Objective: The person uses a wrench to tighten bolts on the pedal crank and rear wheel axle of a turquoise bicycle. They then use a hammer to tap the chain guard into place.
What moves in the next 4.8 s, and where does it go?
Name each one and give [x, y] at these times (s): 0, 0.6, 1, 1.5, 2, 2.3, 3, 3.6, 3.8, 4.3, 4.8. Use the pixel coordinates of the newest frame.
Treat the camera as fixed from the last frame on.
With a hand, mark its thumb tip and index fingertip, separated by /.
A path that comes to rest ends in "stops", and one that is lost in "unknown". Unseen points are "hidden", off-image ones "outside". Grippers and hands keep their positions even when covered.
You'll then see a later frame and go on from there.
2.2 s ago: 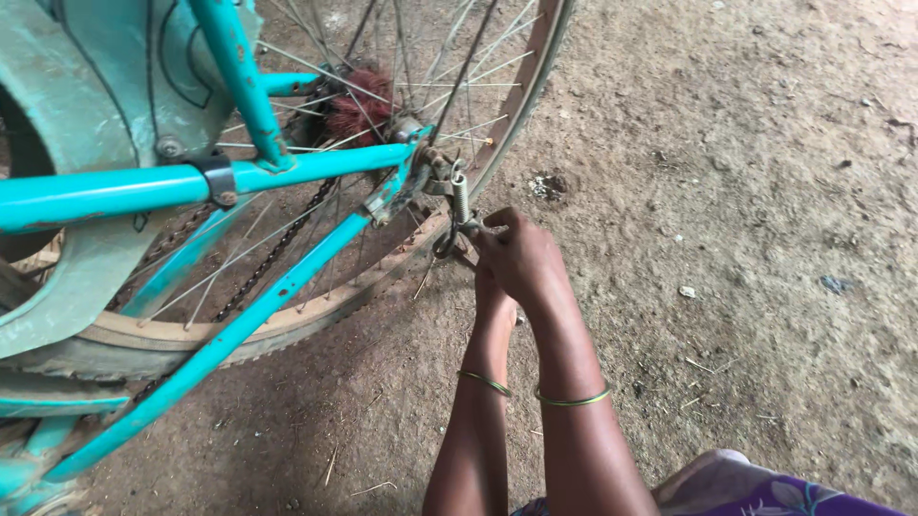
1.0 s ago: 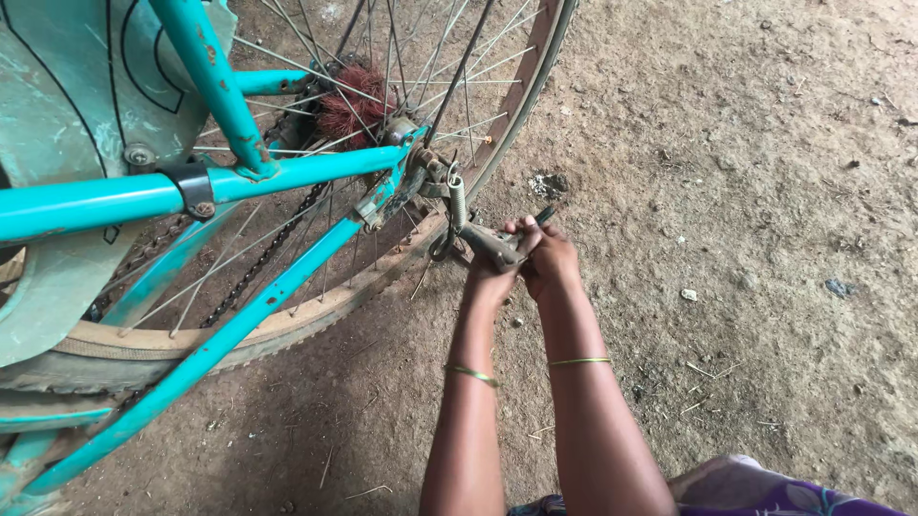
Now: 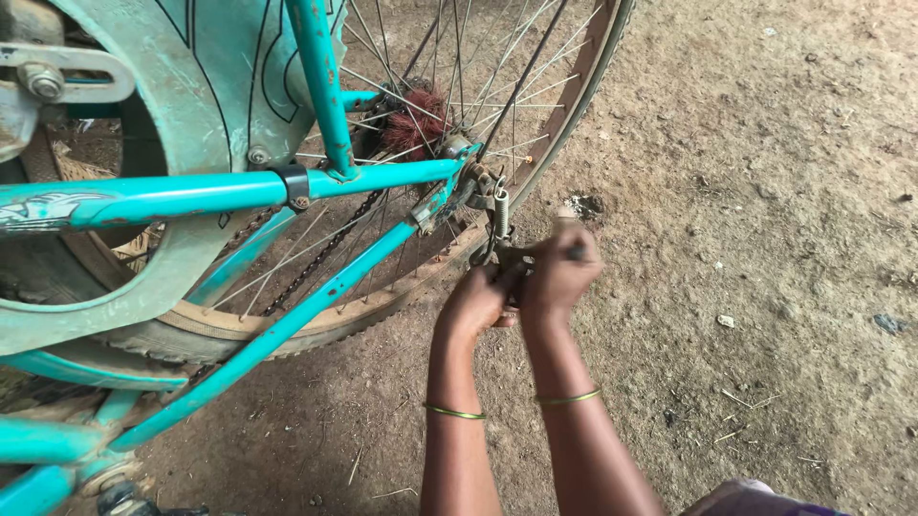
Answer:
rusty multi-socket wrench bunched with a black-handled tool: [516, 259] [546, 238] [507, 200] [652, 188] hidden hidden hidden hidden hidden hidden outside
left hand: [521, 264]/[526, 286] [537, 228]/[533, 219] [497, 186]/[488, 164] unknown
right hand: [564, 218]/[549, 242] [632, 204]/[613, 229] [564, 234]/[535, 178] [596, 200]/[568, 198] unknown

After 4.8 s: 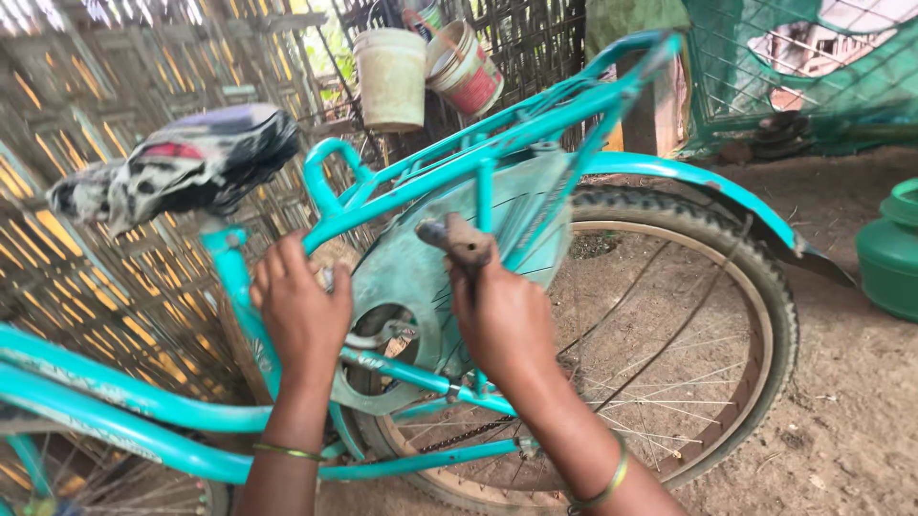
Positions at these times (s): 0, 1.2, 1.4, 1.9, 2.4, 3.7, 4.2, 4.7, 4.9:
rusty multi-socket wrench bunched with a black-handled tool: [462, 247] [534, 270] [456, 274] [412, 258] [382, 261] [452, 295] [386, 319] [411, 347] [405, 344]
left hand: [342, 265]/[304, 234] [358, 242]/[311, 202] [348, 248]/[326, 189] [286, 278]/[284, 235] [280, 287]/[274, 253] [405, 300]/[396, 261] [386, 341]/[382, 298] [386, 342]/[390, 330] [387, 341]/[391, 327]
right hand: [454, 266]/[472, 242] [518, 284]/[510, 277] [446, 287]/[441, 273] [388, 270]/[387, 266] [358, 277]/[361, 263] [450, 327]/[450, 316] [416, 340]/[412, 305] [420, 367]/[426, 329] [412, 370]/[423, 337]

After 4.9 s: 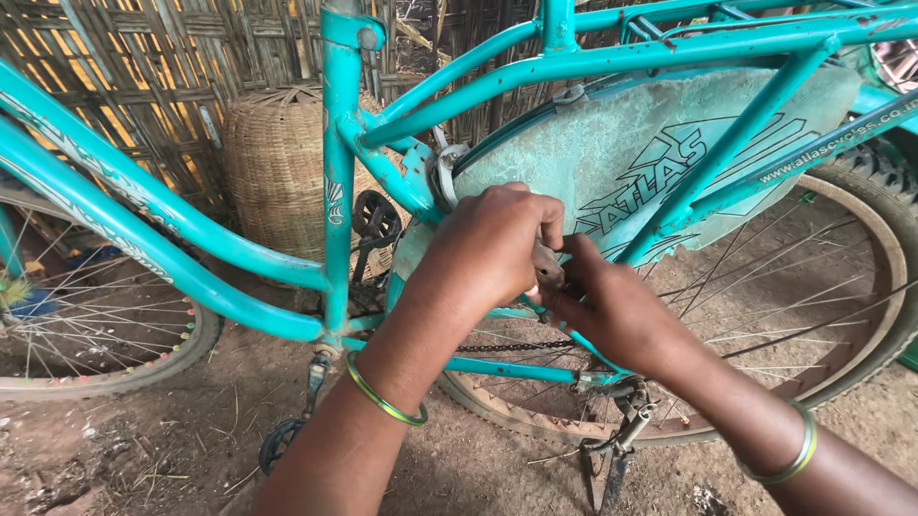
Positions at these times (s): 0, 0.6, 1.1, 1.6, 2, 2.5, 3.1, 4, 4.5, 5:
rusty multi-socket wrench bunched with a black-handled tool: [546, 267] [539, 262] [527, 252] [509, 251] [490, 254] [548, 239] [670, 210] [552, 270] [595, 208] [553, 238]
left hand: [531, 255]/[545, 240] [485, 307]/[462, 272] [483, 286]/[483, 273] [454, 263]/[447, 256] [467, 240]/[456, 238] [605, 241]/[616, 213] [705, 259]/[666, 147] [574, 311]/[594, 191] [591, 237]/[549, 177] [537, 249]/[490, 247]
right hand: [541, 299]/[559, 265] [516, 273]/[500, 244] [505, 259]/[488, 249] [555, 304]/[542, 255] [510, 307]/[519, 274] [531, 297]/[528, 271] [795, 146]/[695, 179] [602, 319]/[557, 265] [596, 239]/[609, 191] [561, 260]/[569, 219]

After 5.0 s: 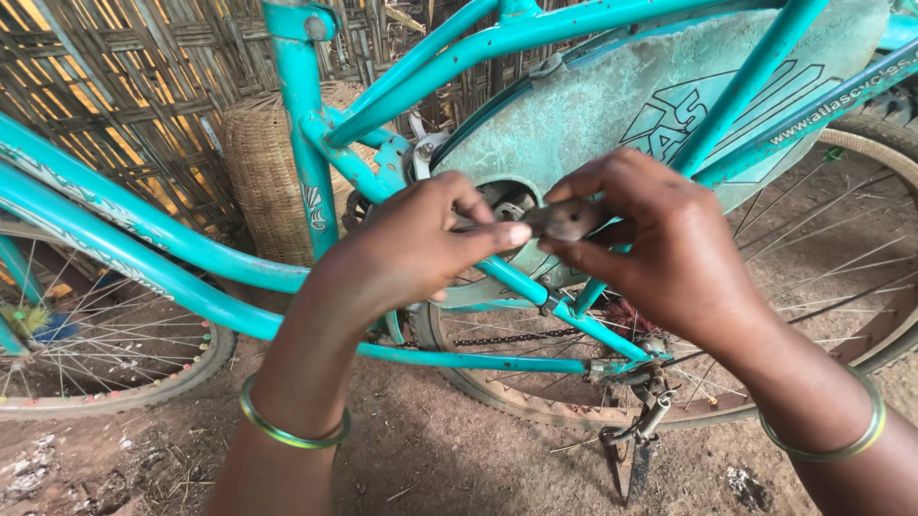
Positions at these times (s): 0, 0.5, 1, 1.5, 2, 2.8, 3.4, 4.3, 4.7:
rusty multi-socket wrench bunched with a black-handled tool: [545, 224] [526, 240] [518, 245] [508, 253] [533, 270] [495, 238] [484, 238] [508, 236] [515, 238]
left hand: [527, 237]/[480, 236] [516, 247]/[451, 268] [509, 257]/[445, 256] [510, 250]/[478, 190] [583, 148]/[563, 85] [714, 231]/[674, 243] [641, 325]/[618, 327] [578, 375]/[533, 360] [537, 365]/[503, 339]
right hand: [554, 247]/[561, 201] [540, 263]/[546, 230] [530, 270]/[542, 240] [494, 291]/[530, 237] [489, 276]/[524, 219] [539, 315]/[541, 290] [619, 194]/[614, 169] [502, 266]/[491, 216] [534, 248]/[544, 217]

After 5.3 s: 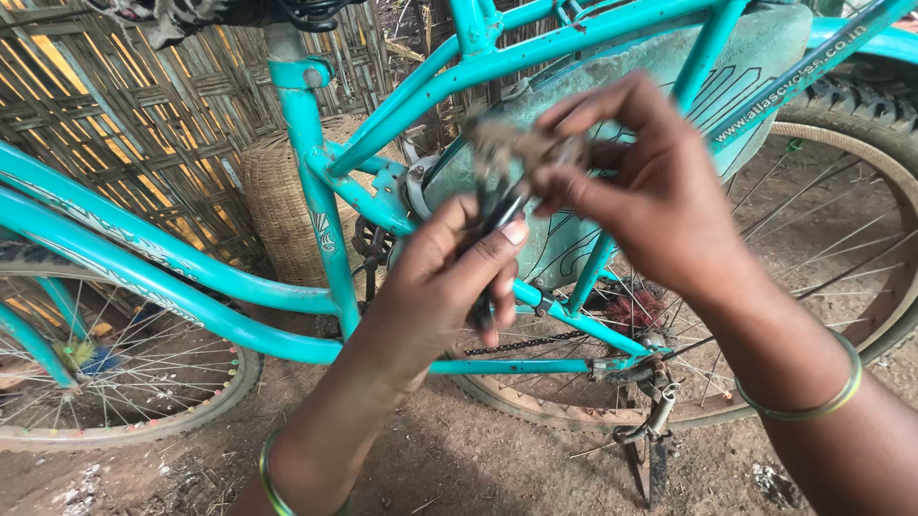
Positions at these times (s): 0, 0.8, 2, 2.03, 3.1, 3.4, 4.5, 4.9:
rusty multi-socket wrench bunched with a black-handled tool: [508, 169] [414, 166] [450, 136] [449, 137] stops
left hand: [514, 232]/[522, 233] [436, 189]/[418, 203] [454, 169]/[421, 164] [453, 169]/[420, 165] [447, 166]/[413, 164] [446, 167]/[413, 162] stops
right hand: [553, 168]/[576, 127] [526, 249]/[502, 223] [483, 223]/[508, 219] [488, 225]/[507, 218] [498, 239]/[502, 226] [499, 240]/[497, 223] [497, 231]/[518, 232] [542, 200]/[564, 162]

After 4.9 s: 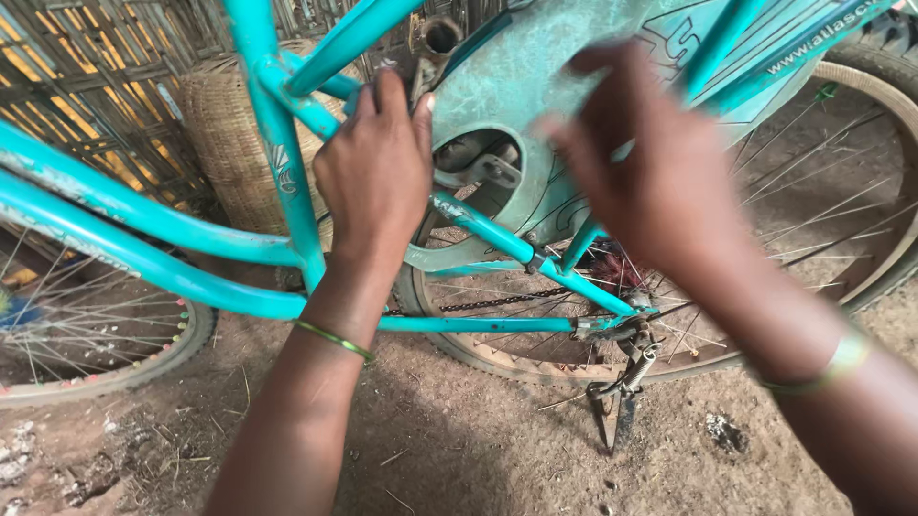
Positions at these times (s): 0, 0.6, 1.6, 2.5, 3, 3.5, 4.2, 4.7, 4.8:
rusty multi-socket wrench bunched with a black-handled tool: [429, 62] [434, 62] [432, 62] [430, 58] [431, 57] [427, 60] [411, 61] [407, 76] [465, 103]
left hand: [431, 103]/[391, 87] [433, 102]/[394, 92] [432, 98]/[392, 91] [431, 98]/[391, 85] [430, 99]/[390, 87] [428, 100]/[388, 87] [415, 103]/[375, 88] [429, 118]/[382, 84] [473, 133]/[434, 105]
right hand: [548, 139]/[578, 93] [537, 210]/[537, 205] [498, 198]/[524, 201] [489, 182]/[529, 194] [511, 186]/[508, 175] [481, 195]/[526, 198] [508, 200]/[534, 189] [621, 226]/[634, 212] [626, 223]/[641, 212]

